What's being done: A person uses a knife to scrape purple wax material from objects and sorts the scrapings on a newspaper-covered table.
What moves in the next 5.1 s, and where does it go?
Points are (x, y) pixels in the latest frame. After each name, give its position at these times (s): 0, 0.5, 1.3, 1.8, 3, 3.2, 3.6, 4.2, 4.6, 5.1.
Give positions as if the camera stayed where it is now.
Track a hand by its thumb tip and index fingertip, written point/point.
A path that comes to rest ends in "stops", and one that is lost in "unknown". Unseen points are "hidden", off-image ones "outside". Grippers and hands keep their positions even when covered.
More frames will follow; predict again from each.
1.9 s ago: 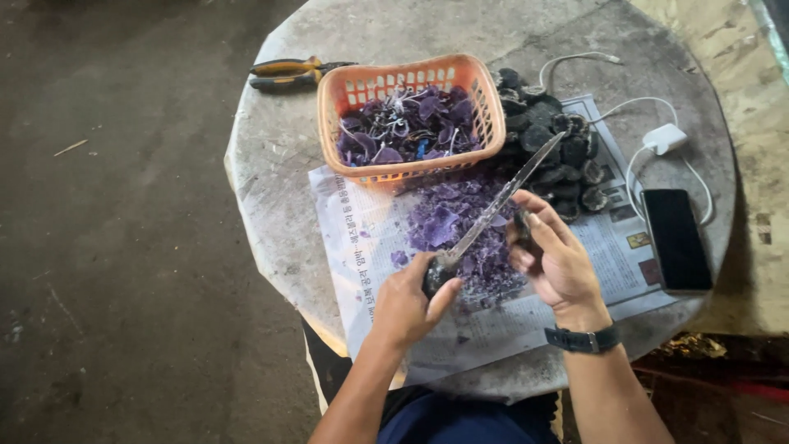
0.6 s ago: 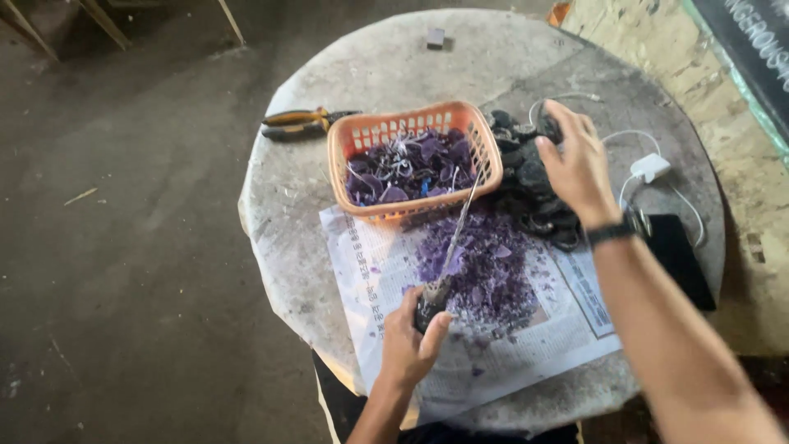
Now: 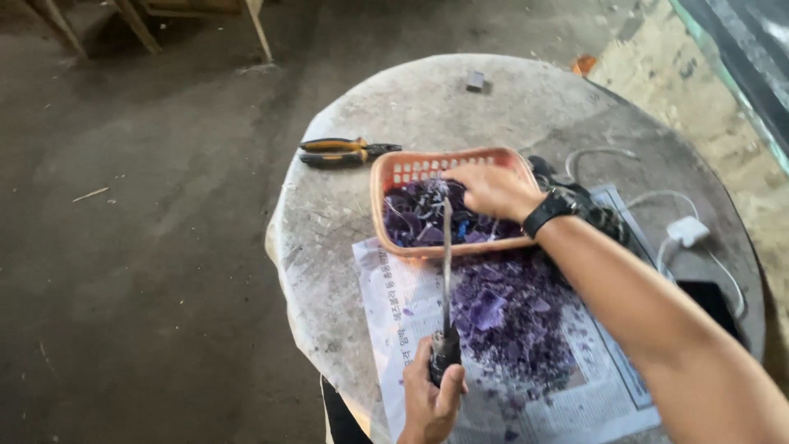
knife with black handle: (446, 302) (437, 291) (420, 288) (415, 283) (399, 285) (399, 283) (403, 284) (409, 294) (417, 295) (424, 342)
left hand: (459, 360)/(459, 358) (452, 354)/(456, 347) (440, 346)/(437, 331) (437, 344)/(441, 347) (422, 332)/(434, 337) (422, 332)/(435, 337) (425, 331)/(434, 322) (434, 344)/(442, 344) (438, 348)/(437, 333) (410, 405)/(384, 372)
right hand: (475, 193)/(446, 175) (464, 179)/(452, 181) (450, 234)/(437, 198) (455, 173)/(448, 177) (408, 238)/(392, 210) (412, 236)/(401, 216) (431, 205)/(424, 204) (438, 238)/(429, 223) (442, 237)/(439, 216) (503, 203)/(511, 188)

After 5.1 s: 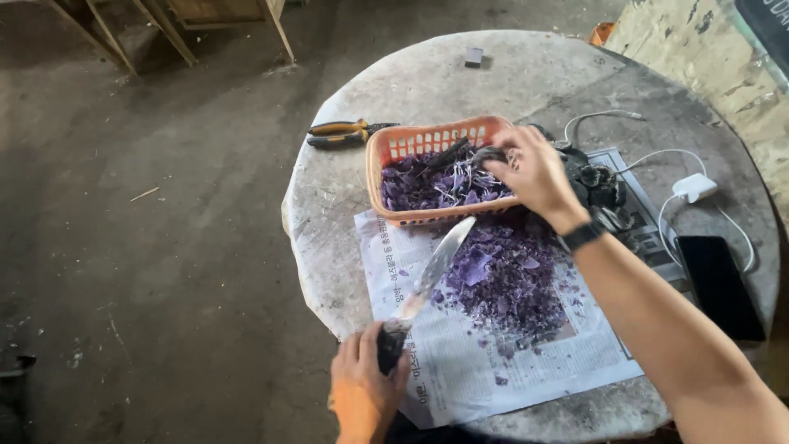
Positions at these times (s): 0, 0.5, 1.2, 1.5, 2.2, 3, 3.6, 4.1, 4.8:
knife with black handle: (417, 296) (398, 327) (398, 327) (415, 302) (523, 306) (552, 318) (556, 311) (537, 306) (532, 300)
round black wax-coated cap: (489, 158) (547, 270) (571, 294) (556, 288) (562, 287) (575, 284) (575, 274) (553, 273) (551, 273)
left hand: (406, 352)/(381, 323) outside (480, 404)/(487, 377) (414, 356)/(378, 329) (489, 367)/(476, 328) (508, 377)/(500, 337) (521, 370)/(507, 326) (513, 371)/(488, 327) (504, 359)/(479, 317)
right hand: (487, 164)/(494, 149) (544, 272)/(551, 260) (571, 298)/(570, 283) (565, 309)/(547, 262) (568, 289)/(555, 262) (596, 290)/(561, 258) (619, 264)/(569, 258) (585, 255)/(545, 263) (586, 256)/(538, 256)

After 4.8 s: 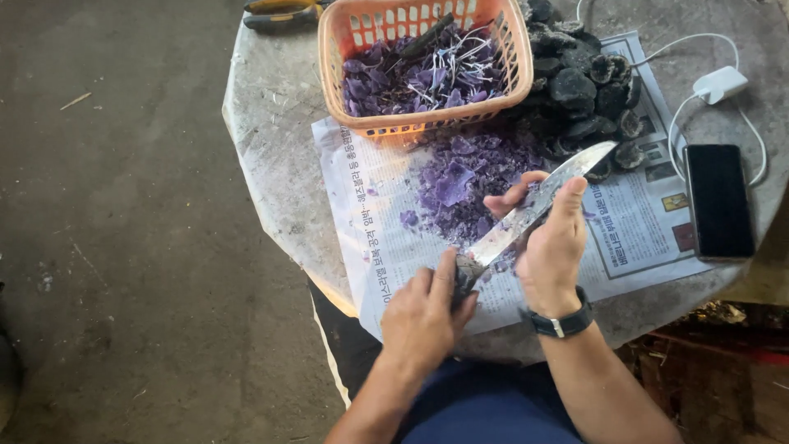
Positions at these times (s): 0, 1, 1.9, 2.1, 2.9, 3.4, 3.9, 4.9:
knife with black handle: (512, 229) (499, 226) (535, 234) (527, 233) (529, 231) (515, 218) (488, 210) (338, 223)
round black wax-coated cap: (538, 201) (526, 202) (557, 200) (553, 200) (547, 201) (536, 204) (524, 190) (577, 41)
left hand: (475, 293)/(451, 248) (463, 296)/(447, 252) (492, 299)/(474, 250) (487, 289)/(465, 243) (491, 304)/(478, 252) (480, 277)/(458, 234) (460, 286)/(445, 244) (357, 285)/(373, 253)
right hand: (583, 182)/(524, 179) (540, 208)/(509, 175) (609, 190)/(544, 182) (602, 186)/(542, 184) (608, 189)/(535, 176) (577, 183)/(527, 176) (532, 190)/(509, 183) (563, 53)/(567, 14)

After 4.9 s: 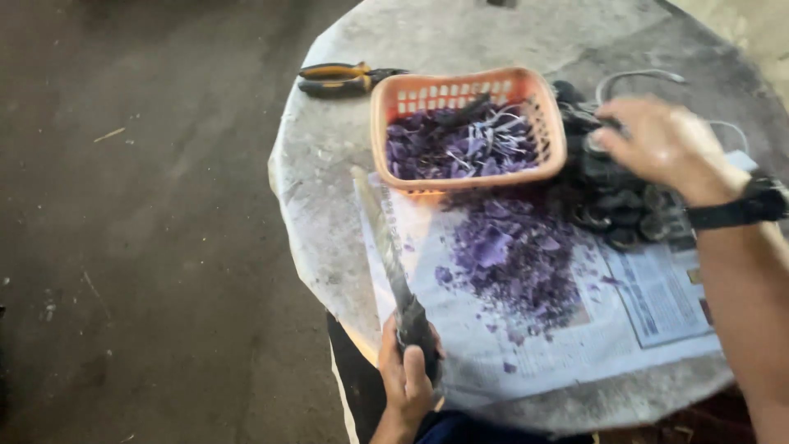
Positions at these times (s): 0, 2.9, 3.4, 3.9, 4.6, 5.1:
knife with black handle: (398, 284) hidden hidden (364, 312) (378, 271) (384, 276)
right hand: (597, 137)/(598, 104) (502, 178)/(471, 120) (464, 179)/(471, 144) (492, 87)/(479, 75) (481, 185)/(491, 151) (494, 114)/(480, 113)

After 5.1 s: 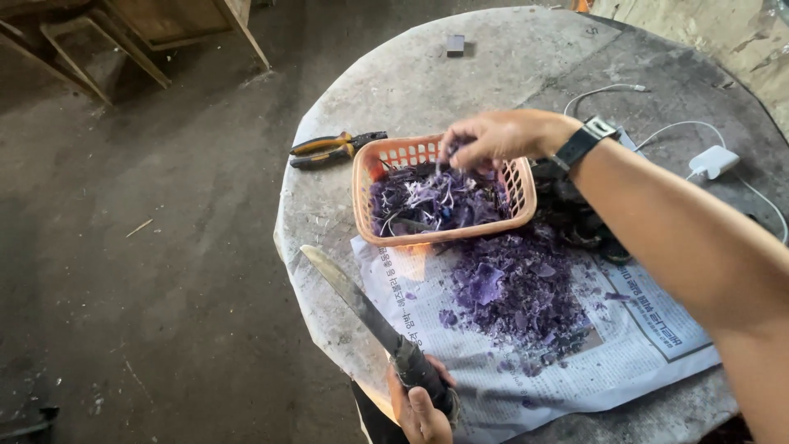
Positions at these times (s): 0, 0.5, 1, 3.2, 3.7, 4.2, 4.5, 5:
knife with black handle: (382, 333) (386, 330) (397, 327) (394, 339) (396, 338) (398, 340) (412, 332) (411, 325)
round black wax-coated cap: (461, 148) (522, 96) (619, 220) hidden hidden hidden (635, 370) (646, 397)
left hand: (412, 380)/(413, 341) (413, 373)/(435, 364) (424, 372)/(444, 367) (400, 371)/(370, 364) (402, 369)/(371, 358) (401, 372)/(371, 355) (409, 366)/(384, 343) (413, 363)/(383, 346)
right hand: (455, 167)/(445, 166) (510, 109)/(501, 109) (599, 231)/(573, 203) unknown

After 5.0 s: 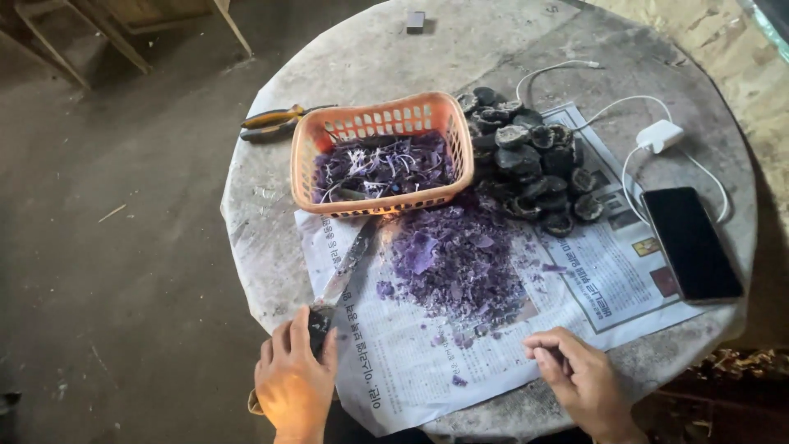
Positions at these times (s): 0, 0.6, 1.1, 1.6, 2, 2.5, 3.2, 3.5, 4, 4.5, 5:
knife with black handle: (333, 290) (330, 293) (325, 296) (328, 309) (380, 384) (410, 400) (412, 401) (406, 399) (401, 398) (392, 385) (456, 390)
round black wax-coated cap: (557, 359) (542, 181) (546, 176) (495, 253) (491, 292) (515, 316) (519, 320) (512, 328) (505, 330) (586, 289) (564, 269)
left hand: (332, 327)/(302, 310) (330, 330)/(302, 311) (325, 329)/(297, 313) (327, 351)/(298, 328) outside/(342, 412) outside/(358, 412) outside/(361, 410) outside/(358, 407) outside/(356, 410) (364, 440)/(352, 403) (429, 434)/(414, 399)
right hand: (540, 352)/(524, 342) (534, 184)/(538, 171) (526, 180)/(545, 157) (509, 248)/(491, 226) (495, 305)/(480, 247) (487, 335)/(476, 308) (493, 335)/(482, 313) (491, 341)/(476, 317) (493, 347)/(471, 310) (608, 264)/(566, 260) (551, 274)/(550, 256)

